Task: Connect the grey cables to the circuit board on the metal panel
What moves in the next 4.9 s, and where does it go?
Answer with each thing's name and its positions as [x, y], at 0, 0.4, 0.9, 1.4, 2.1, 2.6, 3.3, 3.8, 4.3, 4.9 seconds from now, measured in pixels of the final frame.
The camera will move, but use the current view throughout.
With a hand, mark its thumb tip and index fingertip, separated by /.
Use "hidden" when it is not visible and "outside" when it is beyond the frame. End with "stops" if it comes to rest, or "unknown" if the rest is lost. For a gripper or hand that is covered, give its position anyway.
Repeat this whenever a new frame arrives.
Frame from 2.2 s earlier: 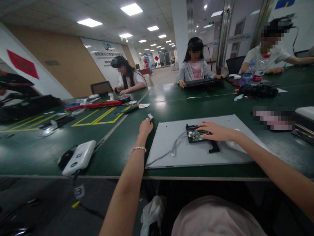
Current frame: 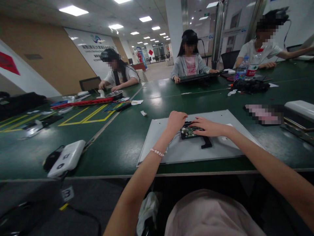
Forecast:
strip of white tape: [144, 113] [144, 113] [144, 113] [143, 114] [147, 112] [167, 129] [167, 136] [167, 136] [167, 137] [171, 141]
left hand: [185, 118]/[188, 118] [183, 122]/[186, 121] [178, 116]/[182, 113] [151, 118]/[150, 117] [148, 116]/[149, 114] [170, 133]/[171, 129] [168, 144]/[171, 141] [170, 146]/[173, 138] [172, 147]/[174, 141] [172, 143]/[171, 140]
right hand: [194, 134]/[189, 128] [194, 134]/[189, 128] [194, 134]/[189, 128] [194, 134]/[189, 128] [194, 135]/[189, 128] [194, 134]/[189, 127] [182, 145]/[171, 135] [178, 142]/[177, 145] [178, 157]/[174, 150] [178, 164]/[173, 148]

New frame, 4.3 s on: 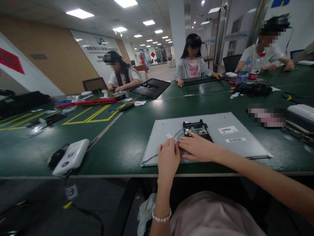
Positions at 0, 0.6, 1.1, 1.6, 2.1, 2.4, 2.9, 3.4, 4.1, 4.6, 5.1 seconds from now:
grey metal panel: [202, 138] [202, 138] [202, 138] [202, 138] [202, 138] [202, 138] [201, 139] [179, 139] [166, 138] [158, 137] [156, 137]
strip of white tape: [171, 137] [176, 141] [175, 141] [176, 141] [177, 141] [135, 139] stops
left hand: [176, 147]/[178, 141] [176, 143]/[175, 140] [176, 143]/[174, 141] [176, 144]/[176, 142] [176, 145]/[176, 142] [176, 143]/[175, 138] [174, 142]/[174, 135] [173, 142]/[174, 135] [175, 143]/[176, 137] [176, 144]/[177, 137] [178, 145]/[179, 140]
right hand: [182, 157]/[178, 150] [182, 164]/[177, 148] [183, 164]/[178, 149] [184, 163]/[179, 149] [214, 143]/[209, 136] [252, 137]/[259, 128] [249, 142]/[250, 133] [225, 155]/[222, 143] [205, 156]/[201, 146] [195, 156]/[192, 147] [191, 157]/[188, 147]

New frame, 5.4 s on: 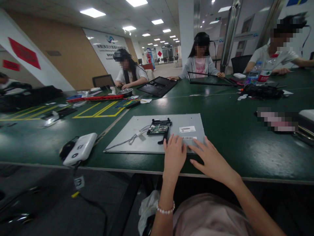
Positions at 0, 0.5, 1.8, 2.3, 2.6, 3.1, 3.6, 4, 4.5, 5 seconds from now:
circuit board in black bracket: [159, 128] [159, 128] [150, 122] stops
grey cables: [131, 138] [131, 138] [131, 138] [131, 138] [131, 138] [131, 138] [131, 138] [131, 138] [136, 112] [136, 116]
strip of white tape: [140, 135] [140, 135] [140, 135] [145, 123] [146, 118] [148, 112] stops
left hand: [182, 145]/[185, 142] [175, 144]/[173, 136] [162, 136]/[162, 131] [134, 130]/[136, 128] [134, 116]/[136, 115] [144, 114]/[145, 110] [142, 116]/[142, 113] [139, 115]/[137, 113] [131, 121]/[129, 122] [132, 121]/[129, 122]
right hand: [193, 161]/[189, 147] [192, 161]/[188, 147] [192, 161]/[188, 147] [191, 161]/[188, 148] [191, 161]/[188, 147] [190, 160]/[187, 146] [186, 158]/[183, 146] [192, 166]/[183, 149] [190, 157]/[185, 145] [192, 158]/[187, 146]

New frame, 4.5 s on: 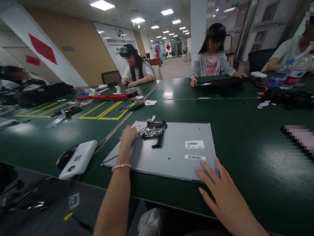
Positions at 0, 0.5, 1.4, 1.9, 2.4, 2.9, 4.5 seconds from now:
grey metal panel: [164, 149] [164, 149] [177, 151] [183, 154] [191, 158] [209, 166] [212, 168]
grey cables: [137, 133] [137, 136] [170, 169] stops
left hand: [134, 128]/[132, 128] [135, 129]/[133, 128] [139, 129]/[138, 128] [143, 138]/[140, 139] [147, 143]/[144, 143] [159, 149]/[154, 149] [162, 149]/[157, 148]
right hand: [201, 190]/[195, 170] [204, 192]/[198, 173] [235, 174]/[230, 157] [247, 179]/[241, 161] [256, 179]/[251, 162] [277, 184]/[272, 166] [270, 184]/[269, 167]

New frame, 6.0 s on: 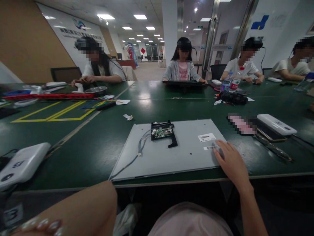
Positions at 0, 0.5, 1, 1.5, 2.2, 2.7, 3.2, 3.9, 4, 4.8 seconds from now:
circuit board in black bracket: [162, 131] [162, 131] [162, 131] [163, 132] [163, 132] [163, 133] [175, 137] [176, 138] stops

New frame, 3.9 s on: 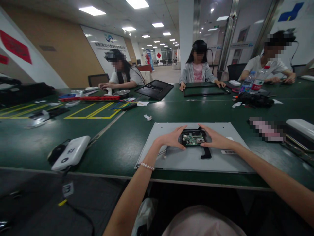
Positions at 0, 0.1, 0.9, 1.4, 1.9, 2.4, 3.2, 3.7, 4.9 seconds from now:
small piece of white tape: [146, 116] [146, 116] [146, 115] [146, 114] hidden hidden hidden [148, 116] [183, 127]
left hand: [185, 151]/[188, 125] [182, 150]/[185, 124] [153, 121]/[147, 113] [150, 120]/[150, 120] [149, 120]/[149, 121] [145, 121]/[148, 120] [146, 120]/[149, 119] [149, 121]/[153, 120] [184, 128]/[190, 129]

